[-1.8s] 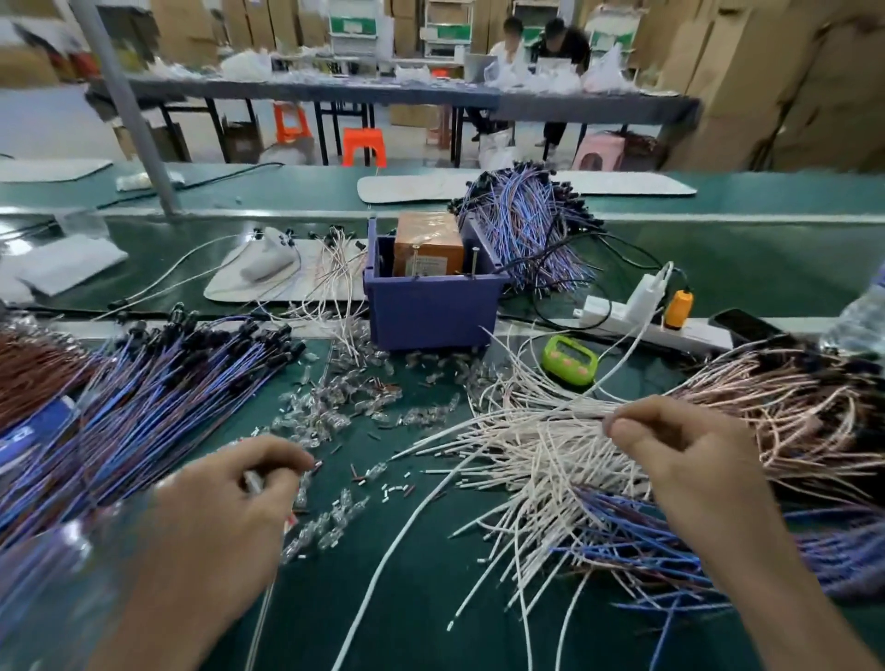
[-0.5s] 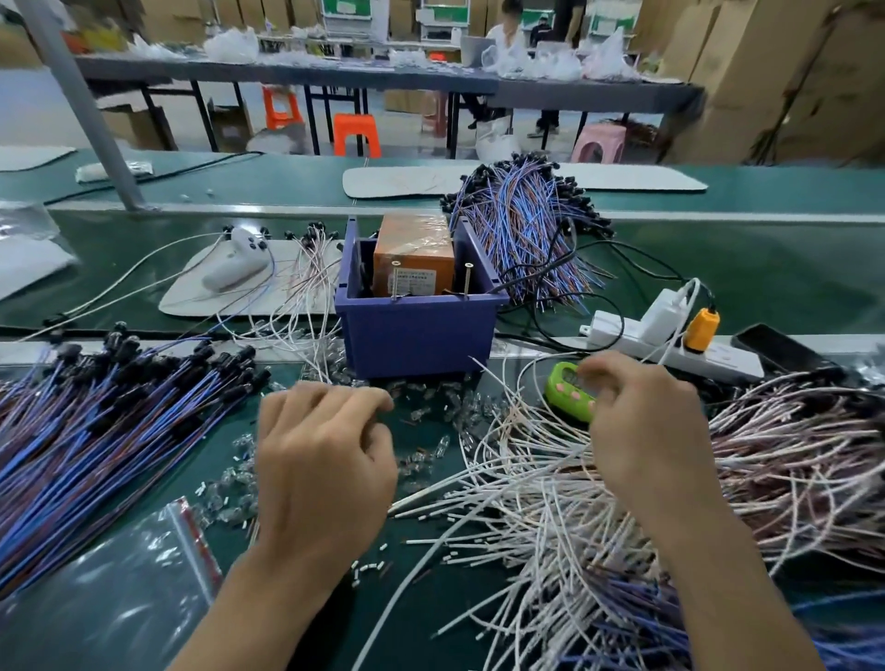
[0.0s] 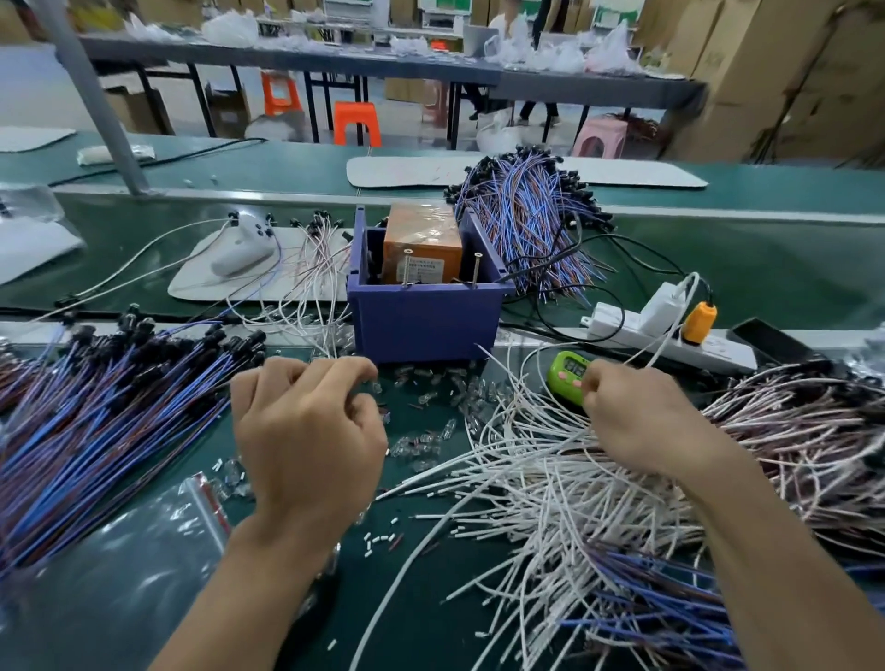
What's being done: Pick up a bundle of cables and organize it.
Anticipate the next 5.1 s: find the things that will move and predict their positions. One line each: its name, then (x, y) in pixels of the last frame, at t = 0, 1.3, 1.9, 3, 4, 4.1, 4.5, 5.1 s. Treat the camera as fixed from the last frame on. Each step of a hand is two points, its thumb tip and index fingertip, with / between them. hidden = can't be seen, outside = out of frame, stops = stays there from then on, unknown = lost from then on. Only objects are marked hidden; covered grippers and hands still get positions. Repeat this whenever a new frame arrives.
blue and brown cable with bulb socket: hidden hidden (152, 376) (326, 306) (408, 376) (400, 422) (584, 520) (584, 531)
left hand: (341, 383)/(364, 367) (177, 388)/(130, 307) (162, 394)/(86, 340) (195, 357)/(202, 321) (295, 346)/(301, 345) (295, 346)/(303, 348) (379, 395)/(374, 396) (366, 379)/(369, 393)
right hand: (598, 396)/(586, 393) (214, 392)/(172, 346) (163, 381)/(158, 360) (448, 279)/(418, 282) (436, 380)/(427, 389) (418, 417)/(407, 422) (375, 408)/(360, 428) (391, 416)/(386, 436)

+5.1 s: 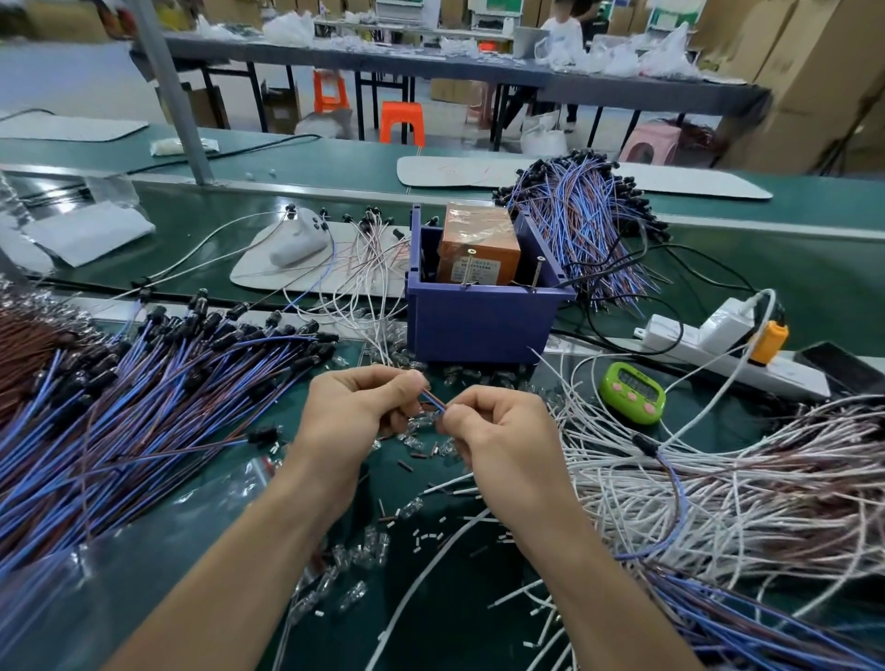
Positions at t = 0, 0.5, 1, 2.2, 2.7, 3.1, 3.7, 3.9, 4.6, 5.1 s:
blue and brown cable with bulb socket: (643, 551) (646, 552) (509, 496) (524, 521) (521, 525) (512, 497) (520, 422) (520, 390) (517, 380) (514, 372)
left hand: (422, 376)/(425, 390) (456, 399)/(465, 383) (395, 369)/(404, 369) (428, 391)/(447, 390) (433, 396)/(449, 398) (429, 383)/(447, 386) (448, 314)/(460, 322) (431, 308)/(454, 311) (443, 295)/(451, 295) (439, 293)/(445, 298)
right hand: (445, 415)/(441, 435) (465, 399)/(446, 417) (498, 370)/(478, 373) (647, 409)/(656, 431) (615, 426)/(663, 449) (609, 331)/(588, 351) (543, 305)/(553, 313) (532, 309)/(545, 320) (551, 309)/(565, 315) (563, 301)/(584, 309)

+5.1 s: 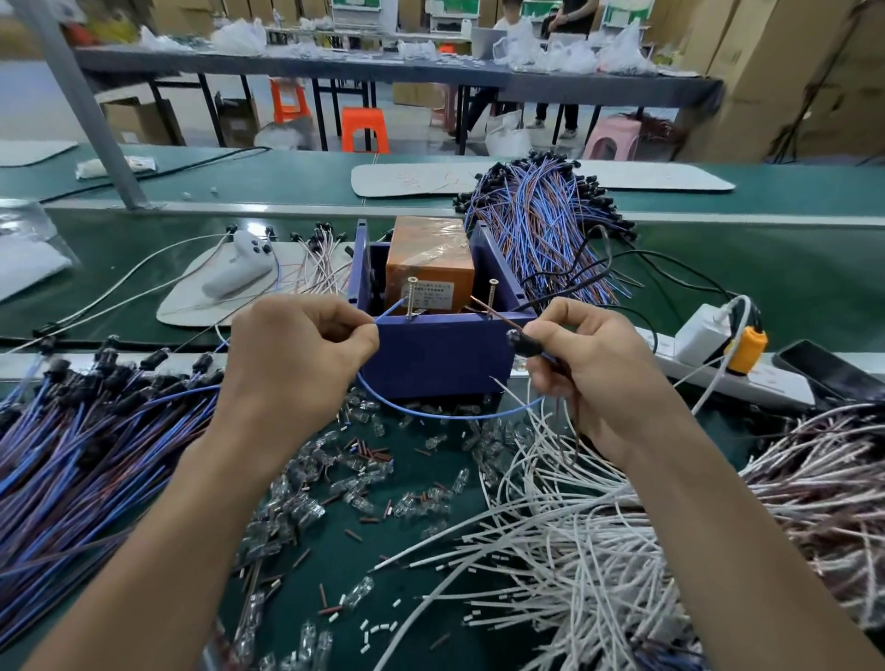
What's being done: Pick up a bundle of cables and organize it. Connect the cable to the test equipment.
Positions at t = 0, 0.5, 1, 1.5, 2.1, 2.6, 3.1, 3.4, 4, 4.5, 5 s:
blue and brown cable with bulb socket: (470, 416) (474, 416) (495, 505) (585, 529) (471, 586) (678, 405) (862, 411) outside outside hidden hidden
bundle of blue and brown cables: (76, 463) (76, 463) (76, 463) (76, 463) (76, 463) (76, 463) (76, 463) (76, 463) (76, 463) (76, 463) outside
left hand: (379, 328)/(383, 337) (375, 333)/(385, 336) (390, 332)/(403, 346) (585, 395)/(544, 374) (629, 267)/(630, 221) (826, 363)/(830, 328) (822, 445)/(771, 340) outside (883, 665)/(873, 634) (207, 540)/(220, 506) (109, 532)/(88, 477)
right hand: (521, 327)/(543, 339) (543, 329)/(561, 339) (596, 359)/(557, 377) (552, 425)/(521, 410) (654, 433)/(774, 338) unknown

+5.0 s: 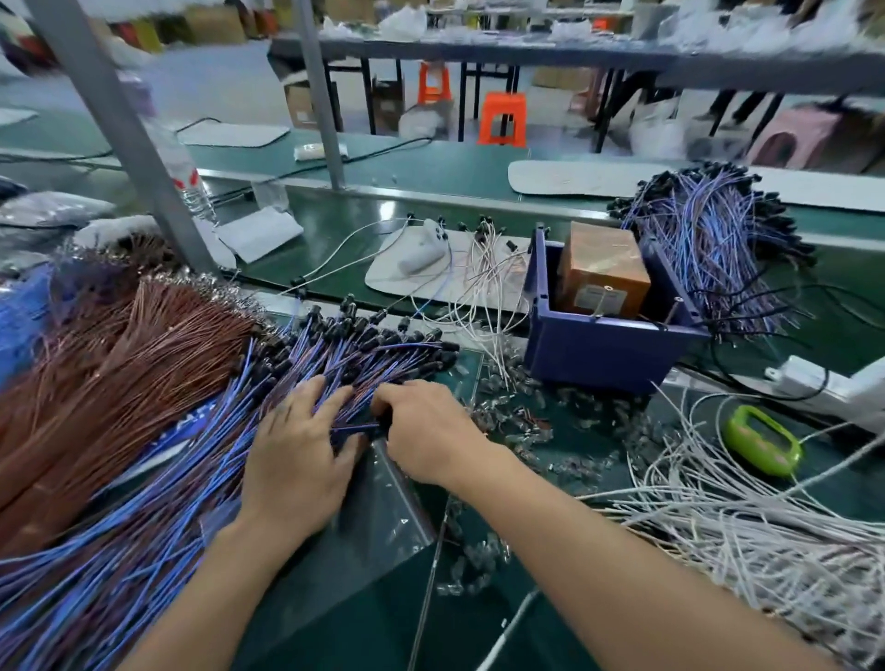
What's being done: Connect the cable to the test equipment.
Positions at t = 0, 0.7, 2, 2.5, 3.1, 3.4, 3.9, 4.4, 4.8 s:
clear plastic zip bag: (348, 533) (390, 516) (614, 499) stops
bundle of blue and brown cables: (207, 470) (181, 433) (171, 459) stops
bundle of white and brown cables: hidden hidden hidden hidden (172, 548) (172, 548) (219, 505) (302, 486) (300, 486)
left hand: (354, 431)/(341, 392) (302, 385)/(294, 351) (405, 392)/(417, 365) (423, 378)/(448, 370) (449, 382)/(466, 374) (436, 401)/(422, 354) (336, 431)/(330, 437) (314, 391)/(325, 387) (316, 425)/(315, 431)
right hand: (398, 426)/(380, 417) (442, 471)/(425, 466) (425, 402)/(399, 392) (463, 427)/(434, 414) (457, 448)/(435, 446) (467, 445)/(441, 443) (434, 425)/(404, 417) (433, 406)/(405, 404) (397, 426)/(374, 421)

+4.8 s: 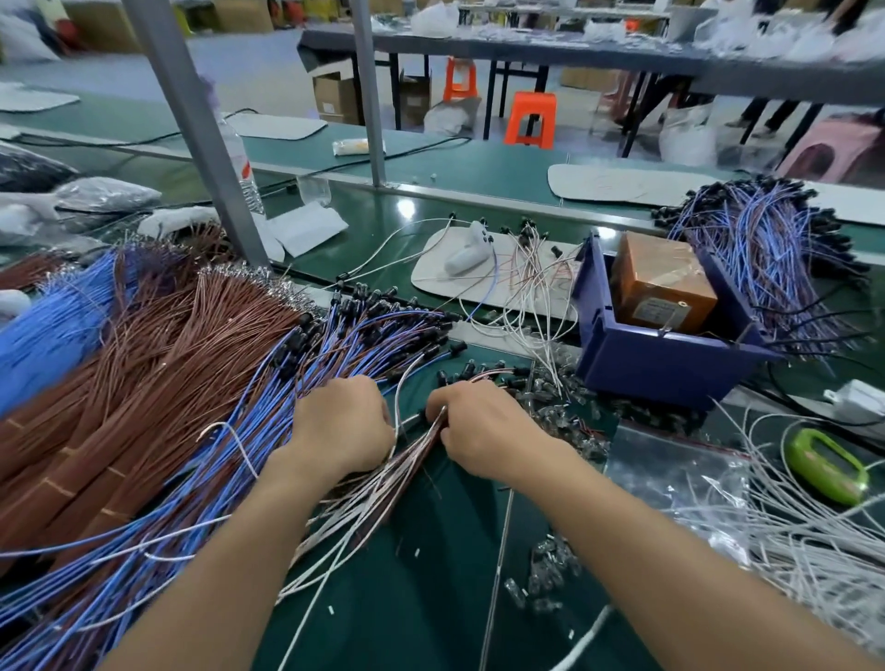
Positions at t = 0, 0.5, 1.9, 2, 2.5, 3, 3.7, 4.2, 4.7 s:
bundle of white and brown cables: (380, 487) (371, 486) (601, 469) stops
white and brown cable with bulb socket: hidden hidden (750, 434) (760, 442) (745, 447) (728, 484) (720, 551) (720, 490) (717, 504)
left hand: (373, 424)/(371, 430) (330, 302)/(332, 307) (641, 422)/(625, 414) (639, 409)/(595, 392) (590, 327)/(594, 326) (728, 395)/(738, 397) (706, 388)/(704, 376) (671, 430)/(694, 404) (716, 406)/(729, 402)
right hand: (455, 429)/(431, 423) (451, 406)/(430, 407) (821, 441)/(815, 477) (840, 453)/(829, 482) (834, 484)/(821, 507) (751, 410)/(749, 432) (680, 472)/(678, 478) (731, 402)/(743, 409) (702, 411)/(708, 417)

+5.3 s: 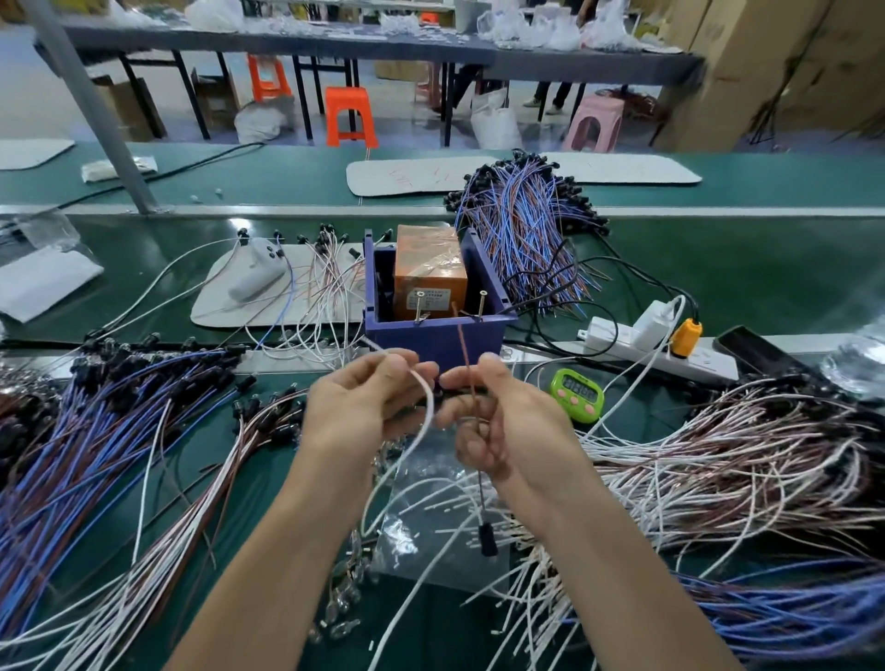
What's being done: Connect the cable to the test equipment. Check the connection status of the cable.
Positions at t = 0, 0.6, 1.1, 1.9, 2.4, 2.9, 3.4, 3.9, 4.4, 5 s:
white and brown cable with bulb socket: (401, 457) (457, 420) (464, 376) (466, 356) (464, 348) (478, 335) (426, 376) (466, 393) (436, 418) (505, 420)
left hand: (399, 361)/(420, 364) (345, 337)/(347, 332) (389, 316)/(391, 316) (383, 312)/(381, 315) (384, 310)/(380, 313) (381, 329)/(389, 341) (395, 372)/(408, 389) (429, 478)/(432, 413) (417, 462)/(417, 461) (486, 437)/(508, 404)
right hand: (476, 362)/(443, 389) (540, 333)/(529, 335) (528, 319)/(525, 331) (530, 307)/(531, 324) (516, 303)/(518, 319) (532, 346)/(524, 360) (437, 367)/(407, 388) (490, 372)/(483, 376) (551, 419)/(540, 435) (494, 386)/(494, 375)

